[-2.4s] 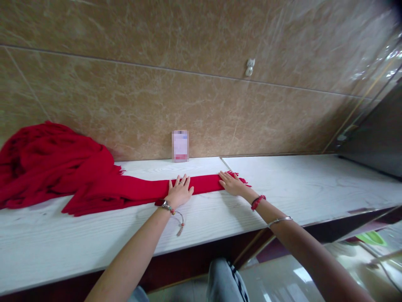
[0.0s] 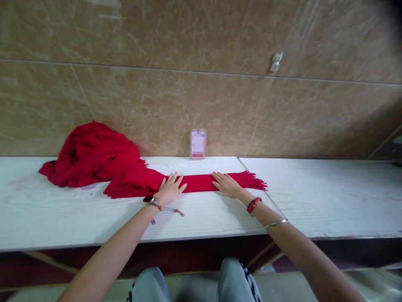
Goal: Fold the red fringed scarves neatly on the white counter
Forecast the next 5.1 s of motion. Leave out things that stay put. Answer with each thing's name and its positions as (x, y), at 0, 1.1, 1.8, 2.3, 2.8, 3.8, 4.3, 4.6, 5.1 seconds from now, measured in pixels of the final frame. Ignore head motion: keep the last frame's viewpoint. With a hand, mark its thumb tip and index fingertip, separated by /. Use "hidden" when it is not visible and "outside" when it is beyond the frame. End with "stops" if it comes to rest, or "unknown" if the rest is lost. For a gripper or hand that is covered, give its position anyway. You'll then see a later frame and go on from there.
right hand: (213, 184)/(211, 175) (213, 184)/(209, 175) (192, 184)/(190, 175) (244, 183)/(239, 180) (201, 186)/(198, 178) (226, 180)/(221, 172) (244, 175)/(238, 176) (256, 170)/(253, 173) (251, 173)/(248, 174)

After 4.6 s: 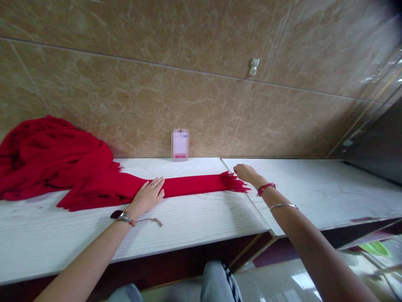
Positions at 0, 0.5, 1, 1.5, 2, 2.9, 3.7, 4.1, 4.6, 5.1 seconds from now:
right hand: (237, 172)/(234, 174) (233, 175)/(229, 176) (225, 175)/(222, 176) (225, 174)/(220, 175) (235, 177)/(230, 176) (179, 191)/(177, 179) (175, 188)/(175, 178) (226, 184)/(220, 181) (177, 188)/(176, 178) (235, 180)/(232, 175)

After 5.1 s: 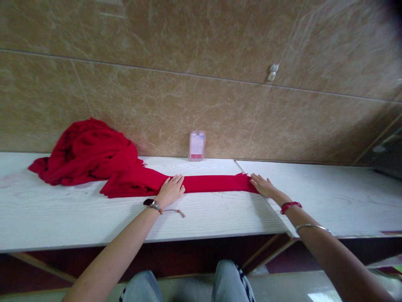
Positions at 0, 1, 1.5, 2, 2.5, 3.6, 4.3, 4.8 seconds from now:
red fringed scarf: (188, 184) (175, 183) (180, 183) (174, 186) (201, 186) (213, 186) (221, 187) (221, 187)
left hand: (182, 187)/(184, 178) (204, 186)/(205, 179) (220, 187)/(220, 179) (167, 177)/(166, 168) (157, 192)/(152, 168) (152, 177)/(153, 177) (152, 190)/(151, 178) (156, 187)/(151, 177)
right hand: (250, 181)/(246, 175) (239, 189)/(234, 169) (254, 191)/(244, 172) (193, 186)/(190, 174) (215, 189)/(209, 180) (222, 186)/(216, 177) unknown

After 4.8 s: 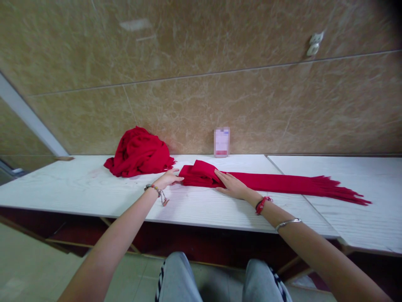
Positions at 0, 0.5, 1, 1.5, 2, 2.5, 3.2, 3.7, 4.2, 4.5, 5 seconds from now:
red fringed scarf: (249, 181) (246, 181) (208, 182) (207, 182) (207, 183) (207, 183) (207, 183) (207, 183) (205, 184) (204, 182) (197, 185)
left hand: (186, 179)/(181, 170) (153, 178)/(152, 171) (124, 191)/(128, 185) (127, 181)/(126, 182) (126, 182)/(126, 181) (127, 193)/(130, 185) (129, 192)/(123, 179) (115, 187)/(110, 177) (107, 193)/(103, 179) (113, 193)/(105, 182) (96, 196)/(99, 184)
right hand: (216, 188)/(214, 172) (216, 190)/(211, 177) (216, 191)/(209, 182) (216, 192)/(210, 182) (216, 192)/(210, 182) (216, 192)/(211, 182) (217, 192)/(211, 182) (217, 192)/(211, 182) (210, 191)/(207, 183) (153, 196)/(151, 183) (143, 198)/(142, 189)

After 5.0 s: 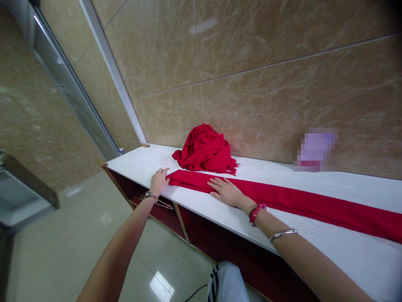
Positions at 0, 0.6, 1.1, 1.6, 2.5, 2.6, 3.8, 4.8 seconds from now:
red fringed scarf: (273, 196) (264, 195) (263, 195) (264, 196) (266, 197) (265, 197) (284, 199) (296, 202)
left hand: (169, 179)/(171, 169) (166, 181)/(171, 169) (168, 182)/(181, 175) (165, 182)/(177, 173) (164, 182)/(172, 173) (161, 181)/(168, 172) (203, 183)/(206, 176) (265, 204)/(268, 191)
right hand: (210, 194)/(207, 184) (210, 194)/(206, 186) (217, 193)/(210, 187) (223, 194)/(210, 189) (215, 194)/(203, 188) (213, 196)/(204, 189) (216, 189)/(215, 180) (329, 218)/(310, 202)

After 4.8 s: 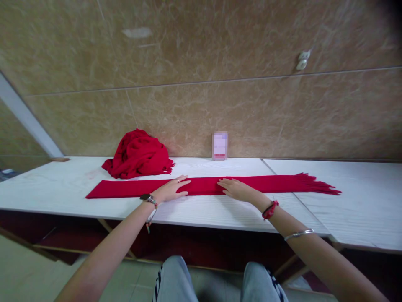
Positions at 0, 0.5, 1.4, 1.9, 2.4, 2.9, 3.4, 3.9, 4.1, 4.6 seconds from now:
red fringed scarf: (207, 185) (210, 184) (209, 187) (213, 187) (212, 188) (215, 187) (217, 185) (227, 184) (215, 184) (212, 184)
left hand: (187, 193)/(191, 182) (184, 189)/(199, 183) (177, 196)/(194, 192) (198, 193)/(209, 188) (198, 195)/(210, 190) (207, 192)/(212, 185) (209, 191)/(211, 181) (225, 186)/(227, 178) (242, 186)/(244, 178) (241, 186)/(244, 179)
right hand: (223, 191)/(216, 184) (232, 188)/(219, 182) (235, 195)/(219, 192) (235, 192)/(222, 187) (232, 197)/(221, 192) (231, 198)/(223, 188) (239, 191)/(234, 182) (272, 184)/(266, 179) (252, 185)/(246, 178) (305, 180)/(297, 176)

